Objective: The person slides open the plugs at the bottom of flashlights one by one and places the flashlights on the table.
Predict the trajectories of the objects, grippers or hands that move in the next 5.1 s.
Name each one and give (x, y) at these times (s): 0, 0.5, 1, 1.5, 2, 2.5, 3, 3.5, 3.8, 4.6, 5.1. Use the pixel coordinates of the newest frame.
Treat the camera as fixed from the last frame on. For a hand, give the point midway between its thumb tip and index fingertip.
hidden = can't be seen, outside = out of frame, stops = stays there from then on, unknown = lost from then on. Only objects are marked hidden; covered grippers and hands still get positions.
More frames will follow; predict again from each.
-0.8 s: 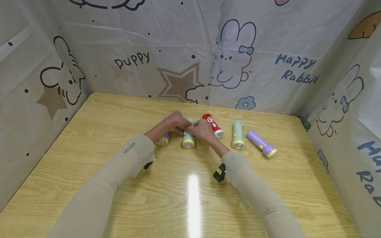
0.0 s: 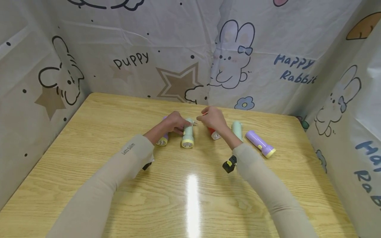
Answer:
red flashlight: (214, 132) (214, 132) (214, 132) (212, 127) (211, 127) (212, 127) (214, 127) (214, 126) (215, 126) (213, 124) (212, 120)
left hand: (183, 124) (183, 124) (183, 124) (183, 124) (182, 125) (182, 124) (183, 124) (182, 123) (182, 123) (182, 116) (184, 108)
right hand: (196, 116) (203, 113) (207, 116) (206, 120) (205, 124) (204, 125) (207, 125) (207, 124) (208, 124) (206, 122) (206, 117)

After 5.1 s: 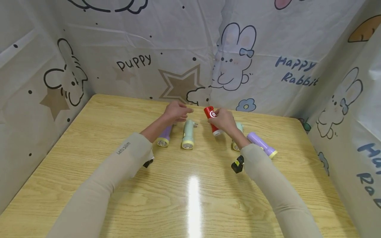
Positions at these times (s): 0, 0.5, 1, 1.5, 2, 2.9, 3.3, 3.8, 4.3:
left hand: (186, 110) (190, 108) (193, 108) (196, 107) (198, 107) (201, 107) stops

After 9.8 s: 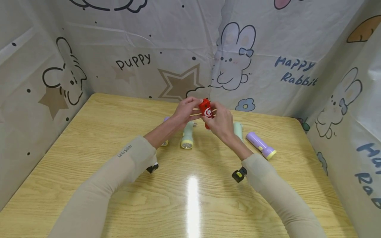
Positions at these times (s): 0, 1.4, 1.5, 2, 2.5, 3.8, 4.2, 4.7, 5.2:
red flashlight: (207, 113) (206, 113) (206, 113) (205, 114) (207, 116) (210, 122) (210, 124) (210, 127) (210, 128)
left hand: (197, 102) (197, 103) (197, 103) (198, 104) (200, 103) (204, 113) (204, 115) (203, 117) (204, 118)
right hand: (202, 112) (201, 112) (201, 112) (201, 113) (202, 114) (204, 118) (204, 120) (204, 123) (205, 124)

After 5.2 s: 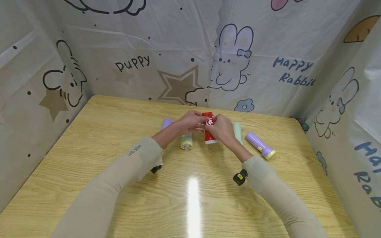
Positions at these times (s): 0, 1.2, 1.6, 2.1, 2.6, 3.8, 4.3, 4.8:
red flashlight: (210, 128) (210, 132) (210, 133) (209, 135) stops
left hand: (203, 119) (205, 124) (205, 125) (205, 127) (204, 128) stops
right hand: (204, 124) (205, 130) (205, 131) stops

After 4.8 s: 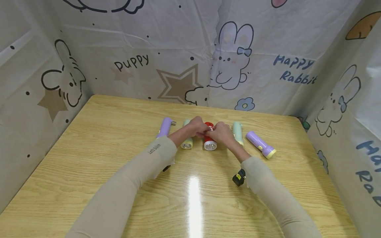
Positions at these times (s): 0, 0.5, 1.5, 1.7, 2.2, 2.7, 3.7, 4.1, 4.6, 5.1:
right hand: (206, 134) (206, 134) (212, 123) (215, 122) (222, 122) (227, 126) (231, 129) stops

